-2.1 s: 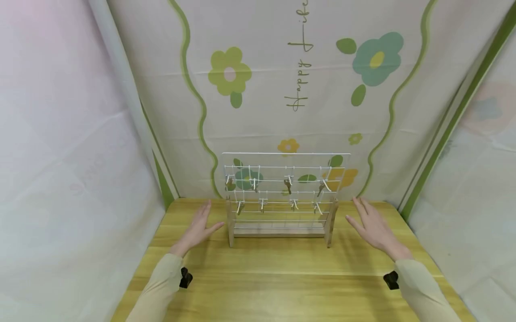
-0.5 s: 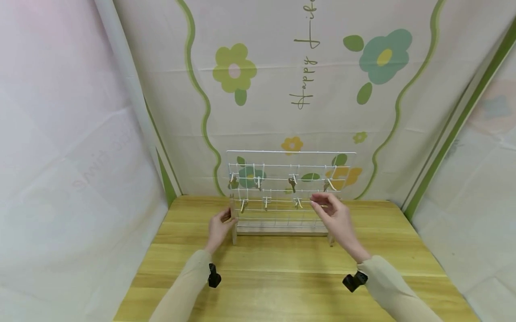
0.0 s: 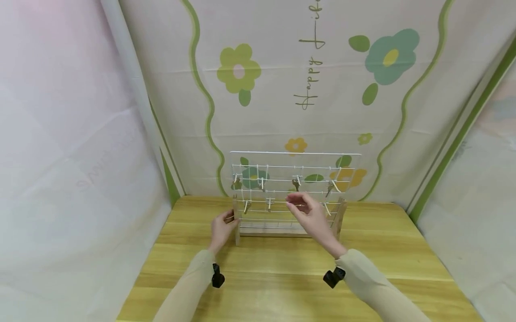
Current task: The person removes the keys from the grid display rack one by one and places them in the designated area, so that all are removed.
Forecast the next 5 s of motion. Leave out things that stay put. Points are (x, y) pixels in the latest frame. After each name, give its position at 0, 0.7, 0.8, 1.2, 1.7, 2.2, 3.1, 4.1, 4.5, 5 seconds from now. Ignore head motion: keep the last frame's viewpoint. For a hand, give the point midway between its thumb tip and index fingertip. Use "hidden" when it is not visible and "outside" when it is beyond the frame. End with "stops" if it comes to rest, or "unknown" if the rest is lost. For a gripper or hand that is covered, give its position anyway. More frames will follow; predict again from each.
silver key: (237, 183) (237, 183) (237, 183) (237, 183) (237, 183) (237, 185) (234, 188) (236, 204) (244, 221) (252, 240)
right hand: (288, 203) (255, 204) (252, 205) (241, 196) (238, 184) (236, 182) (234, 185) (238, 200) (246, 217) (253, 237)

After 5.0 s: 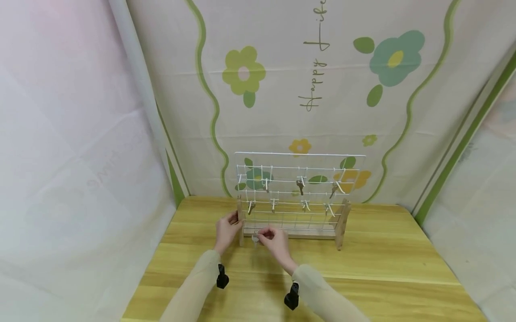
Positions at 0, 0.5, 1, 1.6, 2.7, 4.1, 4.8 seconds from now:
silver key: (256, 241) (255, 250) (256, 254) stops
right hand: (256, 237) (257, 247) (258, 250) (258, 252) (262, 244) (270, 190) (267, 186)

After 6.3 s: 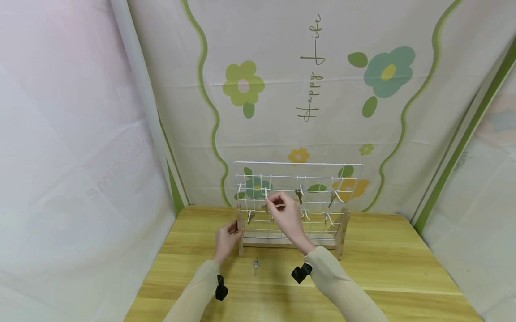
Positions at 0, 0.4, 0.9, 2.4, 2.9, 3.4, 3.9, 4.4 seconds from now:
silver key: (266, 207) (264, 208) (266, 226) (268, 265) stops
right hand: (267, 203) (267, 205) (269, 223) (272, 261) (271, 262) (271, 263) (272, 263) (279, 246)

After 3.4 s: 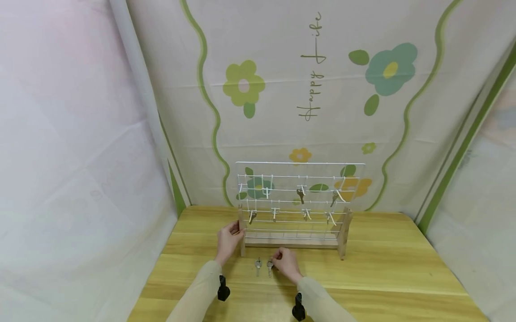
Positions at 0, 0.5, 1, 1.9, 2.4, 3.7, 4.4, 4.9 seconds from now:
silver key: (301, 195) (301, 195) (301, 195) (301, 195) (300, 195) (301, 201) (300, 218) (295, 235)
right hand: (273, 263) (274, 264) (281, 246) (306, 201) (305, 192) (305, 197) (306, 213) (300, 231)

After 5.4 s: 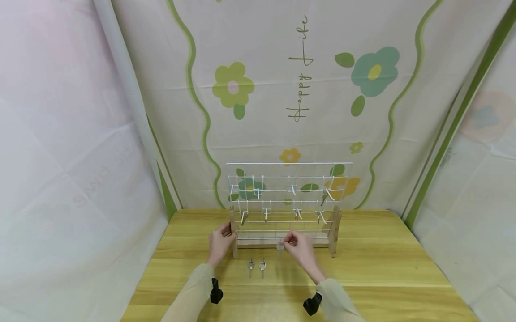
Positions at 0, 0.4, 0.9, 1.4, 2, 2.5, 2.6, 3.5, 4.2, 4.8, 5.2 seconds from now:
silver key: (280, 248) (277, 258) (275, 265) stops
right hand: (284, 245) (282, 255) (278, 261) (278, 262) (279, 264) (288, 255) (289, 253) (329, 215) (330, 196) (332, 196) (334, 201)

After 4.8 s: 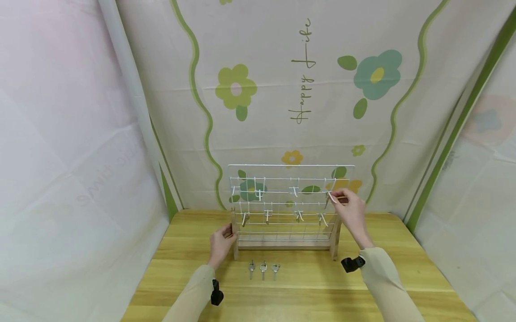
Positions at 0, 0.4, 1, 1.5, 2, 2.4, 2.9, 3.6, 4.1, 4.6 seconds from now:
silver key: (328, 200) (332, 204) (336, 211) (326, 225) (306, 243) (302, 253) (294, 265) (288, 268) stops
right hand: (333, 198) (336, 203) (341, 207) (329, 222) (311, 240) (304, 250) (297, 261) (291, 264) stops

